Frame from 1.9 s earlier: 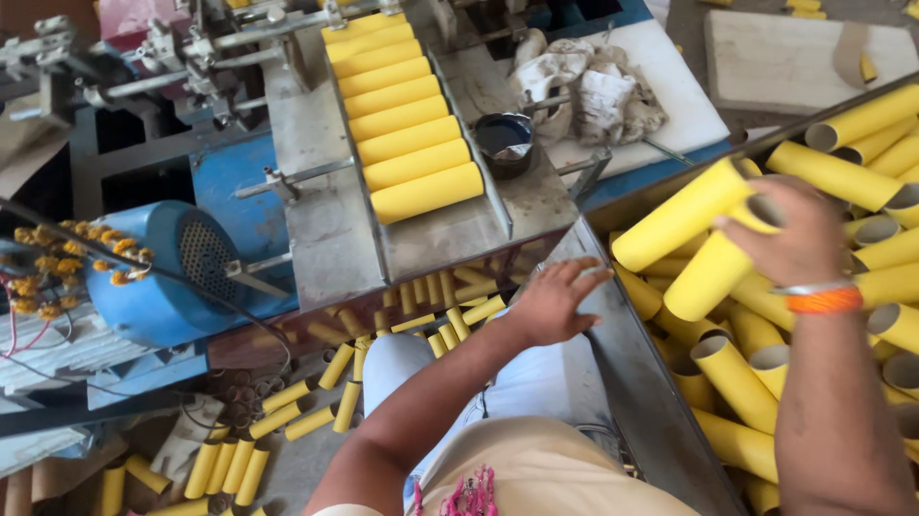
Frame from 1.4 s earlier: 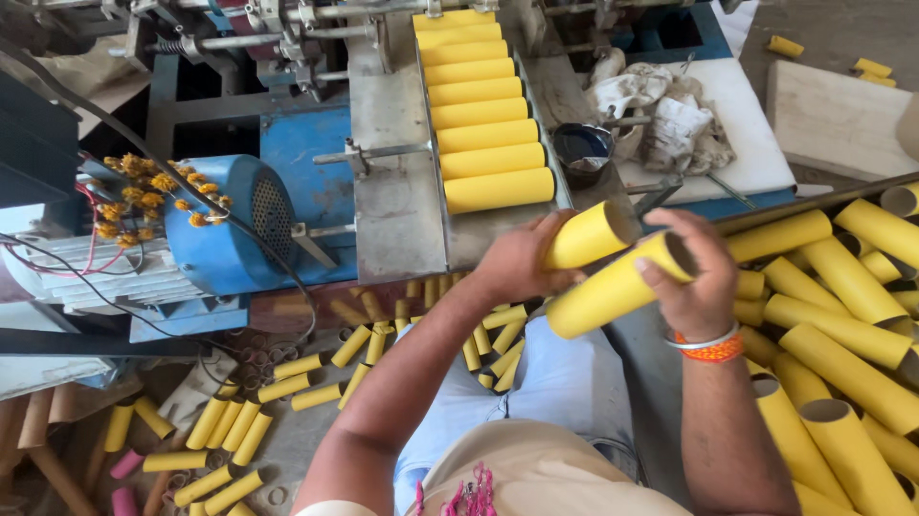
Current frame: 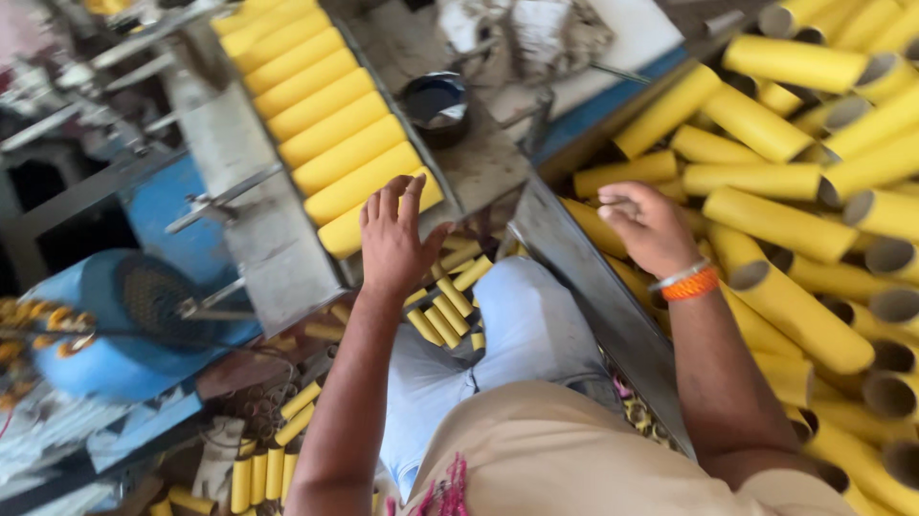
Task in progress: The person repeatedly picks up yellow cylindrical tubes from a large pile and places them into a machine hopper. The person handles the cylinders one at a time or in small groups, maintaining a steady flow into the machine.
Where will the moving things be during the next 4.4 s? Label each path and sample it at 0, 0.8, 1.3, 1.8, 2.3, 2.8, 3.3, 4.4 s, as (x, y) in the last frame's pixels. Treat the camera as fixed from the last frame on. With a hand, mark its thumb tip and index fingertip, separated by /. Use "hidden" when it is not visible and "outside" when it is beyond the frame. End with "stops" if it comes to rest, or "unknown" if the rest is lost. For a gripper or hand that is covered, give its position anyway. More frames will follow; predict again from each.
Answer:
yellow cardboard tube: (376, 214) (344, 154) stops
yellow cardboard tube: hidden (652, 100) (650, 108) (596, 159) (588, 151) (452, 123) (350, 174) (295, 120)
yellow cardboard tube: hidden (621, 158) (626, 162) (619, 180) (603, 186) (479, 170) (368, 204) (312, 150)
left hand: (445, 229)/(419, 177) (573, 265)/(580, 219) (582, 277)/(588, 226) (612, 222)/(597, 201) (598, 211)/(599, 178) (498, 203)/(446, 122) (385, 226)/(338, 185) (679, 232)/(695, 220)
right hand: (601, 212)/(602, 191) (588, 183)/(616, 159) (651, 124)/(674, 85) (632, 149)/(631, 123) (610, 147)/(603, 146) (525, 106)/(521, 59) (480, 133)/(479, 115) (750, 226)/(748, 224)

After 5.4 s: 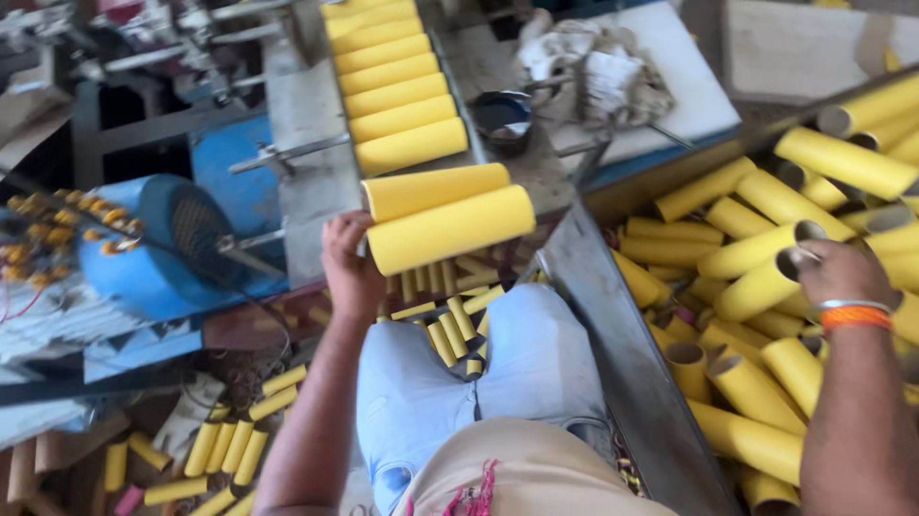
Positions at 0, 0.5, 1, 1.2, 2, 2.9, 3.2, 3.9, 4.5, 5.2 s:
yellow cardboard tube: (435, 189) (394, 179) (386, 138) (397, 119) stops
yellow cardboard tube: (451, 229) (411, 212) (389, 190) (400, 164) (374, 102) stops
yellow cardboard tube: (757, 251) (593, 171) (541, 215) (554, 226) (536, 217) (426, 171) (389, 143) stops
yellow cardboard tube: (761, 285) (613, 231) (562, 268) (573, 279) (561, 267) (434, 206) (382, 122) stops
yellow cardboard tube: hidden hidden hidden hidden hidden hidden (666, 225) (646, 224) (631, 147) (407, 176)
yellow cardboard tube: hidden hidden hidden hidden hidden hidden (661, 246) (633, 247) (644, 204) (419, 211)
left hand: (376, 236)/(373, 219) (349, 212)/(350, 194) (332, 196)/(330, 182) (341, 164)/(336, 149) (339, 198)/(340, 179) (423, 236)/(404, 188) (584, 260)/(585, 220) (634, 261)/(621, 240) (610, 240)/(612, 179) (459, 229)/(432, 178)
right hand: (794, 258)/(801, 249) (694, 195)/(680, 184) (635, 238)/(618, 223) (642, 252)/(628, 235) (623, 239)/(611, 226) (644, 215)/(640, 193) (668, 268)/(681, 249) (674, 228)/(689, 220) (714, 160)/(716, 153) (463, 160)/(461, 139)

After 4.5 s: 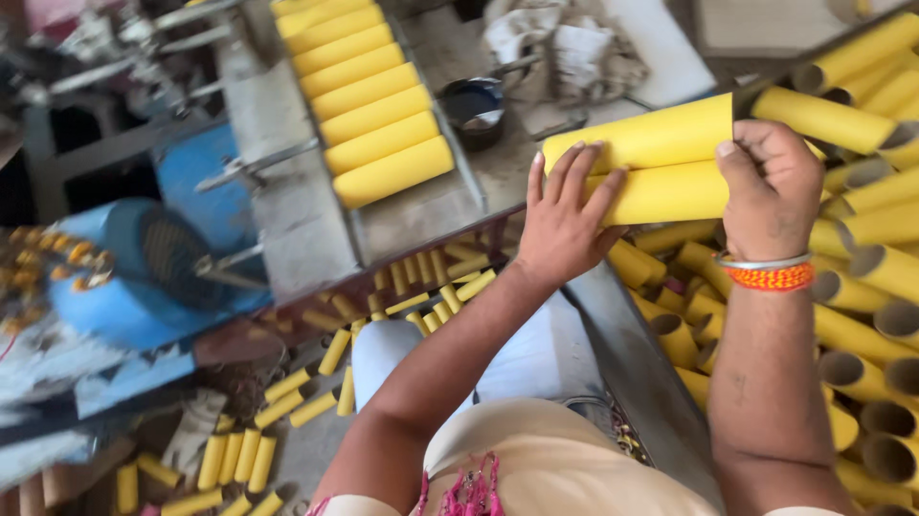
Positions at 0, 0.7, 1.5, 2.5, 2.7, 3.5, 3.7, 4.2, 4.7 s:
yellow cardboard tube: (639, 136) (412, 170) (364, 98) stops
yellow cardboard tube: (653, 195) (424, 207) (375, 123) stops
yellow cardboard tube: hidden hidden (800, 274) (779, 201) (652, 186) (411, 201) (407, 169) stops
yellow cardboard tube: hidden hidden (885, 314) (741, 241) (661, 236) (441, 229) (427, 237) (402, 197) (402, 197)
left hand: (617, 232)/(620, 170) (460, 225)/(430, 173) (637, 289)/(646, 239) (657, 280)/(643, 223) (608, 289)/(573, 222) (444, 254)/(431, 210) (421, 251)/(419, 214) (586, 273)/(585, 232) (637, 274)/(644, 261)
right hand: (722, 146)/(724, 139) (461, 153)/(458, 131) (779, 318)/(810, 302) (816, 224)/(813, 204) (723, 215)/(724, 190) (494, 194)/(473, 177) (506, 176)/(497, 160) (756, 290)/(760, 265) (672, 306)/(668, 298)

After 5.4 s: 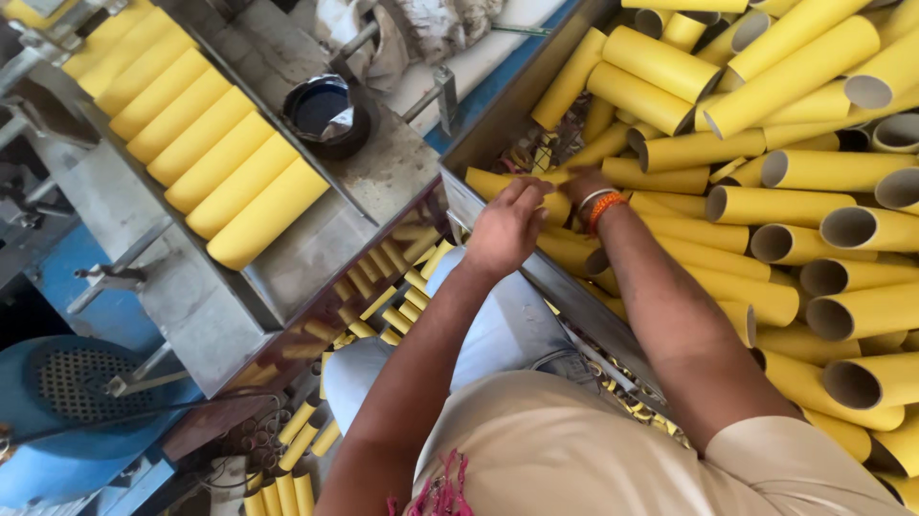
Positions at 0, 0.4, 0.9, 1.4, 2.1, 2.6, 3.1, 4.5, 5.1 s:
yellow cardboard tube: (517, 193) (522, 115) (293, 231) (236, 215) (236, 215) (236, 215) (236, 215) (236, 215) hidden
yellow cardboard tube: (567, 247) (561, 152) (389, 226) (322, 242) (202, 181) stops
yellow cardboard tube: hidden hidden hidden hidden (565, 123) (540, 148) (566, 122) (231, 214) (231, 214)
yellow cardboard tube: hidden hidden hidden hidden (573, 180) (554, 175) (572, 179) (284, 273) (248, 241)
left hand: (543, 213)/(551, 190) (508, 246)/(483, 199) (374, 270)/(346, 237) (313, 266)/(299, 234) (545, 218)/(537, 186) (536, 204)/(527, 179) (511, 245)/(476, 192) (382, 262)/(361, 231) (528, 224)/(521, 199)
right hand: (559, 191)/(560, 174) (629, 96)/(658, 35) (414, 162)/(408, 119) (365, 177)/(365, 163) (597, 143)/(615, 97) (578, 135)/(583, 120) (646, 105)/(645, 90) (580, 144)/(586, 127) (586, 191)/(583, 182)

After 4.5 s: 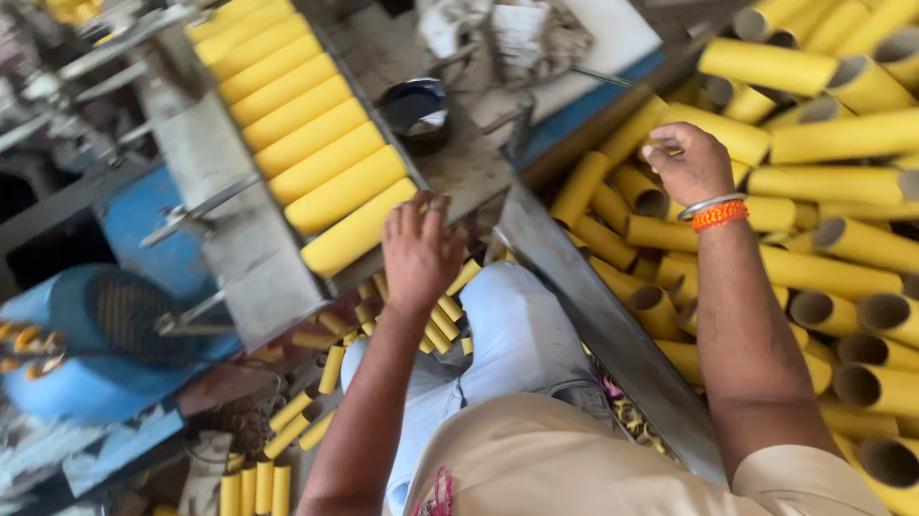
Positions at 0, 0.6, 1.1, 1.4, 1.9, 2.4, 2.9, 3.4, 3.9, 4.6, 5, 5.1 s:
yellow cardboard tube: (359, 228) (334, 192) (334, 192) (334, 192) (334, 192) (334, 192) (334, 192) (334, 192) (334, 192) hidden hidden hidden
yellow cardboard tube: hidden hidden (740, 170) (660, 208) (666, 131) (417, 189) (352, 201) (316, 167) stops
yellow cardboard tube: hidden hidden (701, 224) (685, 227) (683, 172) (444, 268) (426, 235) (359, 241) (305, 169) stops
yellow cardboard tube: hidden (570, 191) (570, 191) (570, 191) (570, 191) (570, 191) (570, 191) (570, 191) (570, 191) (552, 181) (543, 229) (549, 231)
left hand: (456, 229)/(444, 196) (589, 219)/(586, 195) (599, 221)/(594, 204) (604, 218)/(600, 203) (609, 213)/(598, 166) (444, 215)/(414, 148) (385, 201)/(355, 168) (376, 242)/(378, 190) (547, 236)/(553, 200) (556, 220)/(553, 217) (578, 181)/(573, 182) (585, 178)/(580, 179)
right hand: (647, 153)/(653, 138) (633, 206)/(631, 198) (813, 106)/(841, 110) (709, 176)/(739, 181) (728, 130)/(738, 119) (511, 163)/(513, 128) (484, 151)/(490, 134) (512, 146)/(516, 130) (602, 194)/(600, 177) (633, 163)/(671, 129) (691, 165)/(727, 159) (686, 170)/(728, 159)

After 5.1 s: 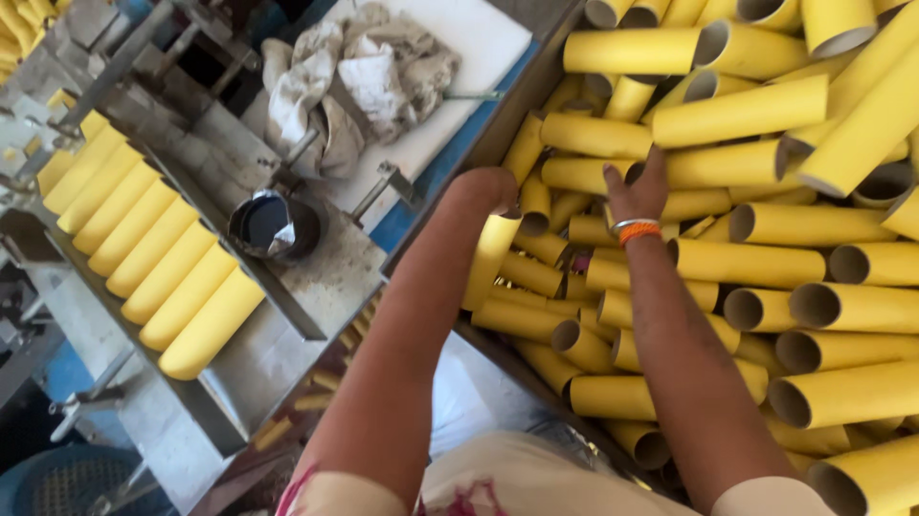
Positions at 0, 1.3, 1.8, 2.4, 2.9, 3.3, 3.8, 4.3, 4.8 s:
yellow cardboard tube: (488, 261) (482, 264) (214, 384) (221, 329) (207, 330) stops
yellow cardboard tube: (521, 151) hidden (153, 379) (194, 316) (180, 308) stops
yellow cardboard tube: (596, 136) (611, 179) (478, 232) (304, 337) (252, 329) (215, 352) (185, 337) stops
yellow cardboard tube: (589, 175) (577, 193) (500, 273) (348, 363) (292, 345) (270, 353) (248, 356) (217, 341) (217, 341)
left hand: (499, 208)/(497, 208) (459, 253)/(470, 244) (180, 427)/(148, 425) (158, 375)/(152, 366) (122, 426)/(108, 424) (285, 392)/(227, 361) (311, 358)/(270, 336) (471, 321)/(451, 277) (463, 325)/(451, 290)
right hand: (605, 168)/(647, 142) (639, 164)/(646, 154) (597, 235)/(579, 202) (373, 312)/(356, 285) (304, 303)/(287, 283) (230, 322)/(232, 301) (468, 208)/(474, 195) (478, 258)/(465, 232) (511, 239)/(495, 240)

